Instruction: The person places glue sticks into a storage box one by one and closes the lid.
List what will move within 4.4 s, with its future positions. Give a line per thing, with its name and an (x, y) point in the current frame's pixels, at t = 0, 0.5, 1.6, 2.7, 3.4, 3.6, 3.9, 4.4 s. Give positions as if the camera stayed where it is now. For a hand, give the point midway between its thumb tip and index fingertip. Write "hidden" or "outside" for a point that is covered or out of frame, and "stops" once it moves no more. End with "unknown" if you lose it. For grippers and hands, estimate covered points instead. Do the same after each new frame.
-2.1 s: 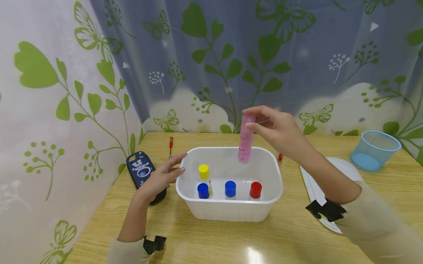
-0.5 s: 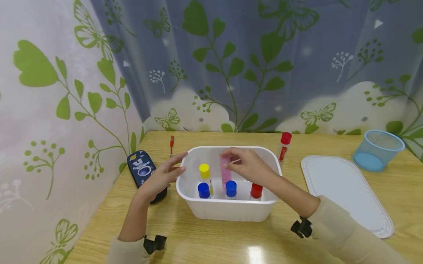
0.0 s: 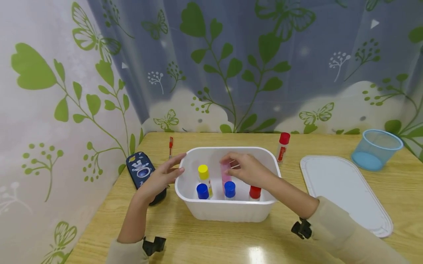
clear glue stick with red cap: (282, 147) (282, 147) (282, 147) (282, 147) (280, 148) (281, 147) (280, 140) (283, 127)
right hand: (223, 166) (223, 166) (222, 165) (278, 128) (280, 136) (281, 135) (281, 128) (288, 113)

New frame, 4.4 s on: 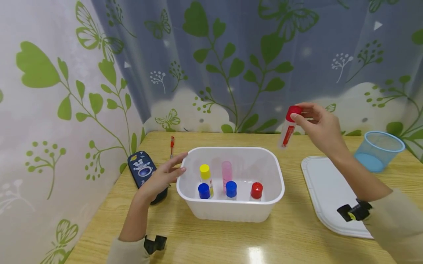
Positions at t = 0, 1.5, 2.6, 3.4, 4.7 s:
clear glue stick with red cap: (289, 127) (251, 166) (251, 172) (251, 174) (250, 176)
right hand: (290, 113) (248, 153) (247, 162) stops

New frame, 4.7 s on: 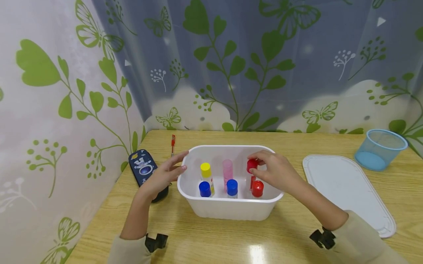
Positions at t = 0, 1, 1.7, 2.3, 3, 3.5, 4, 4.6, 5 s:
white storage box lid: (347, 192) (347, 192) (347, 192) (347, 192) (349, 195) (353, 195) (353, 194) stops
right hand: (248, 163) (284, 155) (367, 187) (374, 202) (373, 204) (377, 201) unknown

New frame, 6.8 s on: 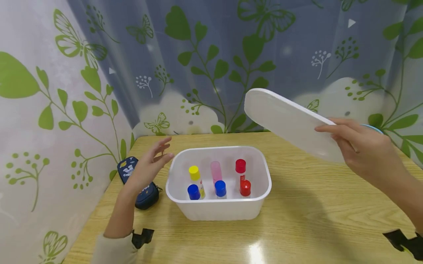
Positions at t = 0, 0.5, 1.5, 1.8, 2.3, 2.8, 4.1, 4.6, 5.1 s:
white storage box lid: (301, 126) (260, 127) (236, 144) (222, 142) (215, 152) (220, 161) (217, 172) stops
left hand: (175, 145) (196, 133) (203, 150) (192, 153) (185, 165) (189, 180) (186, 195) stops
right hand: (320, 134) (290, 139) (259, 159) (258, 156) (259, 145) (259, 153) (257, 165) stops

